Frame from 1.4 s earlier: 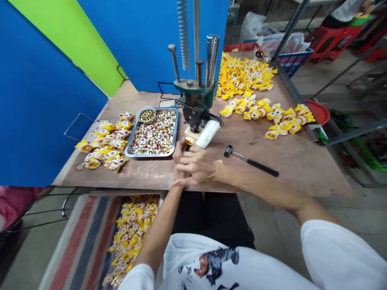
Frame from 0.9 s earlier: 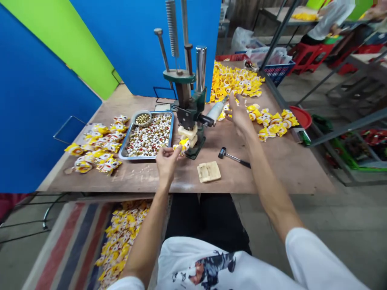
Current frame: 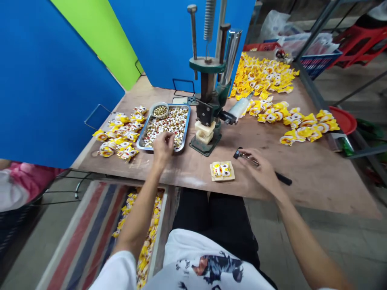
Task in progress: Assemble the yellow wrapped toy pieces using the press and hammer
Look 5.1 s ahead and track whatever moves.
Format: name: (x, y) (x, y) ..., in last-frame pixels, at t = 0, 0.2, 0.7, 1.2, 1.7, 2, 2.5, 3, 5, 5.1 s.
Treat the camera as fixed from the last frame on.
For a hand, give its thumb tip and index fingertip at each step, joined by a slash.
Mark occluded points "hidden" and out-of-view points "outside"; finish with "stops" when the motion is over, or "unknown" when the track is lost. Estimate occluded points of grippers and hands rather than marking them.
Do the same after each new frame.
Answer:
black-handled hammer: (256, 164) (256, 164) (256, 164) (256, 164) (256, 163) (248, 166) (262, 166) stops
yellow and white toy piece: (221, 169) (221, 169) (221, 169) (223, 171) (223, 168) (223, 169) (223, 170) (128, 157) (134, 153) (134, 153)
yellow and white toy piece: hidden hidden hidden hidden hidden hidden hidden (269, 143) (202, 137) (197, 137)
left hand: (179, 137)/(179, 139) (176, 132)/(175, 134) (203, 152)/(200, 152) (215, 163)/(213, 166) (215, 163)/(214, 165) (216, 163)/(214, 166) (222, 179)/(218, 164) (135, 160)/(121, 156) (206, 140)/(197, 136) (205, 140)/(194, 136)
right hand: (238, 161)/(236, 153) (239, 160)/(236, 157) (217, 159)/(213, 152) (216, 165)/(215, 163) (249, 163)/(250, 161) (250, 167)/(240, 158) (267, 150)/(267, 143) (260, 146)/(262, 144) unknown

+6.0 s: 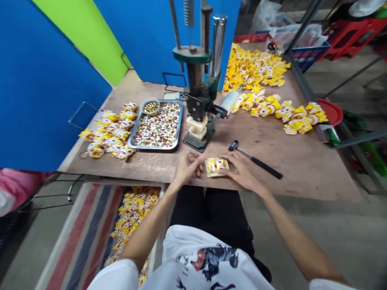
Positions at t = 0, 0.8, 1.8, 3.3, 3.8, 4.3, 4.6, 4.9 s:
yellow and white toy piece: (216, 165) (216, 165) (216, 165) (135, 159) (126, 153) stops
yellow and white toy piece: hidden hidden hidden hidden (262, 114) (262, 112) (264, 117) (231, 146)
left hand: (198, 151)/(193, 154) (187, 138)/(185, 139) (209, 159)/(205, 160) (142, 165)/(131, 159) (136, 157)/(116, 149) (136, 157)/(118, 151) (135, 159)/(114, 150) (185, 165)/(182, 155)
right hand: (221, 167)/(219, 157) (223, 151)/(222, 146) (224, 152)/(223, 148) (252, 116)/(255, 108) (257, 111)/(256, 111) (256, 111)/(260, 103) (257, 122)/(264, 112) (235, 157)/(240, 135)

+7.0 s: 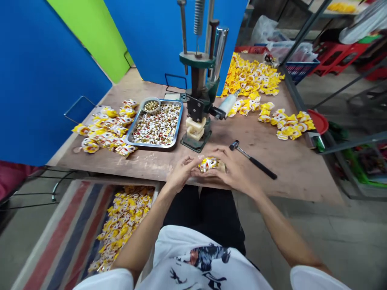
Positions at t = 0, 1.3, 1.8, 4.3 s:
black-handled hammer: (252, 160) (252, 160) (252, 160) (255, 152)
left hand: (204, 157)/(198, 163) (162, 136)/(167, 133) (200, 144)/(197, 143) unknown
right hand: (211, 173)/(208, 157) (228, 160)/(225, 158) (208, 151)/(208, 142) (246, 159)/(240, 146)

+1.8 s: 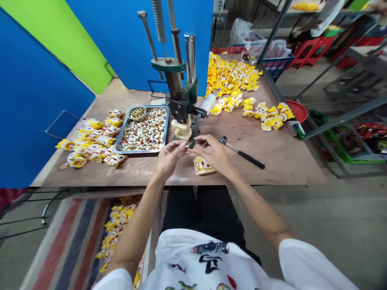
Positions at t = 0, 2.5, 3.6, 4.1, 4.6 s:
black-handled hammer: (241, 153) (238, 145) stops
yellow and white toy piece: (203, 164) hidden (207, 164) (149, 158) (78, 152)
yellow and white toy piece: hidden hidden (237, 123) (227, 142) (203, 147)
right hand: (195, 149)/(195, 141) (234, 153)/(227, 142) (232, 127)/(236, 120) (225, 142)/(224, 134) (204, 152)/(204, 141)

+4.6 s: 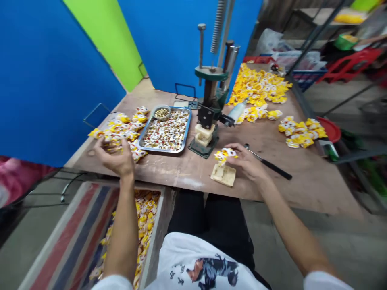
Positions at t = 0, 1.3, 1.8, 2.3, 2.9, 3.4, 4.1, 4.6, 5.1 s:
white-wrapped press lever: (236, 112) (237, 112) (225, 133) (240, 113) stops
yellow and white toy piece: (225, 155) (202, 140) (202, 140) (204, 149) (225, 172) (222, 169) stops
left hand: (133, 138)/(116, 137) (206, 143)/(202, 137) (213, 147)/(204, 137) (204, 149)/(197, 151) (207, 194)/(202, 189) (177, 205)/(174, 211) (186, 143)/(184, 143) (218, 163)/(213, 165) (216, 163)/(213, 164)
right hand: (226, 160)/(226, 149) (266, 92)/(242, 106) (180, 163)/(183, 159) (233, 134)/(239, 117) (220, 178)/(226, 163) (226, 171)/(225, 156) (241, 162)/(235, 158) (218, 162)/(220, 165) (255, 156)/(257, 155)

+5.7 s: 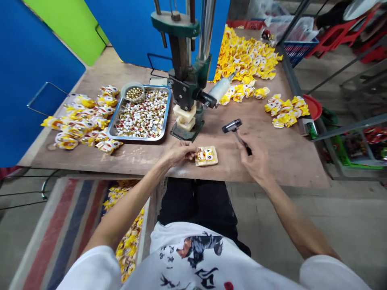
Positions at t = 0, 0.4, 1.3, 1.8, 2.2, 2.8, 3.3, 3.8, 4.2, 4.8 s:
yellow and white toy piece: (206, 154) (203, 154) (88, 139) (92, 140) stops
yellow and white toy piece: hidden hidden (226, 134) (185, 142) (180, 125) (177, 127) (177, 124) (207, 155) stops
left hand: (201, 150)/(195, 151) (206, 161)/(200, 150) (97, 146)/(77, 141) (182, 147)/(179, 141) (184, 132)/(179, 125) (182, 135)/(185, 141) (183, 128)/(175, 123) (201, 149)/(193, 155) (184, 139)/(181, 141) (156, 122)/(154, 119)
right hand: (235, 147)/(229, 136) (230, 115)/(233, 105) (231, 131)/(230, 128) (192, 143)/(188, 134) (220, 111)/(217, 113) unknown

